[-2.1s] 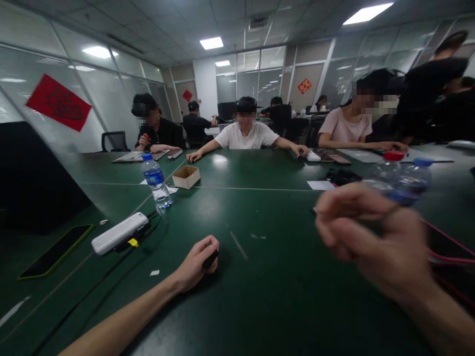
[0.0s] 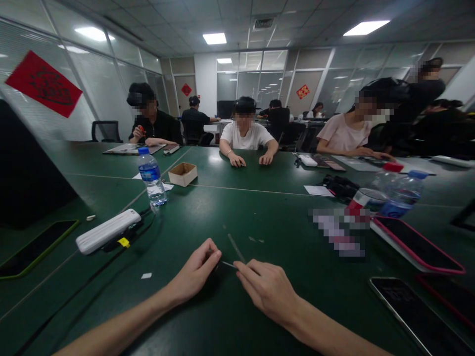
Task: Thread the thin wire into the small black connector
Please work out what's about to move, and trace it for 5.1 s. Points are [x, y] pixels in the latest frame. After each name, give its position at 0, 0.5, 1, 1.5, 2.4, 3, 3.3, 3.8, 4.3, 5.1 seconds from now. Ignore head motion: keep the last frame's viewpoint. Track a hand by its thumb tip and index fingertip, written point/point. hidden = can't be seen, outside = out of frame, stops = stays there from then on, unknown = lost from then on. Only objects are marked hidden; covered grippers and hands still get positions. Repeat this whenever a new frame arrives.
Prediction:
right hand: [242, 275]/[234, 263] [237, 279]/[229, 266] [236, 282]/[230, 272] [236, 280]/[232, 275] [240, 272]/[235, 269] [238, 275]/[236, 274] [235, 272]/[233, 270] [236, 273]/[232, 271] [237, 275]/[234, 272] [238, 268]/[238, 270]

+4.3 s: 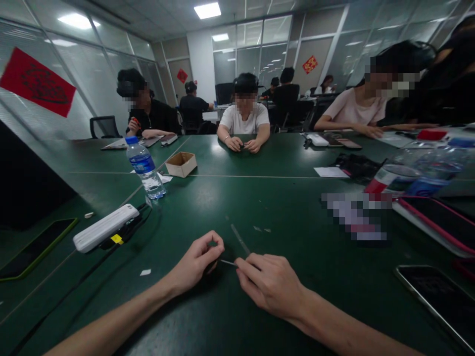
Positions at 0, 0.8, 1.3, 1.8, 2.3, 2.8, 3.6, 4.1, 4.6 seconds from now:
left hand: [224, 246]/[222, 250] [220, 240]/[217, 251] [223, 244]/[215, 253] [223, 244]/[215, 255] [220, 246]/[215, 254] [217, 238]/[217, 249] [222, 245]/[222, 250] [219, 237]/[221, 244] [218, 236]/[220, 243]
right hand: [242, 270]/[238, 266] [242, 263]/[243, 264] [240, 264]/[241, 265] [239, 267]/[242, 269] [240, 265]/[243, 267] [238, 264]/[240, 267] [239, 271]/[239, 271] [236, 272]/[238, 271] [239, 259]/[241, 259]

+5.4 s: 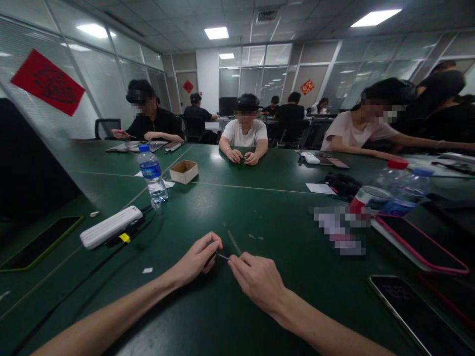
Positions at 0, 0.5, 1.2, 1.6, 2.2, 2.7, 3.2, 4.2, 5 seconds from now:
small black connector: [212, 258] [209, 260] [207, 257] [208, 259] [209, 260] [208, 263] [210, 260] [205, 252] [208, 249]
thin metal wire: [224, 257] [225, 261] [223, 255] [223, 256] [223, 257] [223, 260] [197, 329] [225, 263] [234, 248]
left hand: [219, 240]/[220, 247] [220, 244]/[219, 250] [214, 240]/[217, 247] [215, 240]/[219, 248] [217, 244]/[220, 253] [218, 246]/[220, 255] [217, 242]/[221, 253] [208, 245]/[217, 245] [216, 251]/[216, 246]
right hand: [233, 263]/[233, 262] [233, 274]/[232, 271] [233, 263]/[231, 259] [234, 264]/[232, 259] [233, 264]/[230, 258] [232, 267]/[230, 262] [215, 315]/[219, 307] [237, 267]/[234, 266] [244, 254]/[243, 254]

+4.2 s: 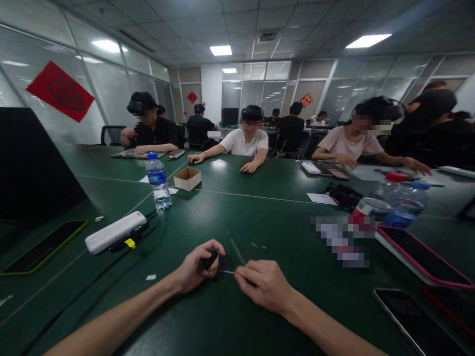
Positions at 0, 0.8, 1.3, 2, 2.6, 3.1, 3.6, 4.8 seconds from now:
small black connector: [209, 259] [211, 257] [215, 259] [216, 260] [219, 265] [219, 266] [216, 258] [218, 264]
thin metal wire: [228, 272] [237, 256] [233, 260] [234, 260] [234, 265] [234, 266] [234, 259] [236, 262]
left hand: [212, 252]/[221, 253] [219, 259]/[219, 253] [222, 262]/[224, 254] [223, 264]/[227, 253] [222, 266]/[228, 256] [222, 269]/[228, 259] [223, 261]/[226, 253] [223, 266]/[231, 255]
right hand: [240, 275]/[237, 275] [247, 263]/[246, 262] [245, 266]/[243, 265] [244, 266]/[242, 264] [244, 272]/[246, 274] [245, 273]/[245, 274] [245, 263]/[246, 266] [246, 266]/[247, 268]

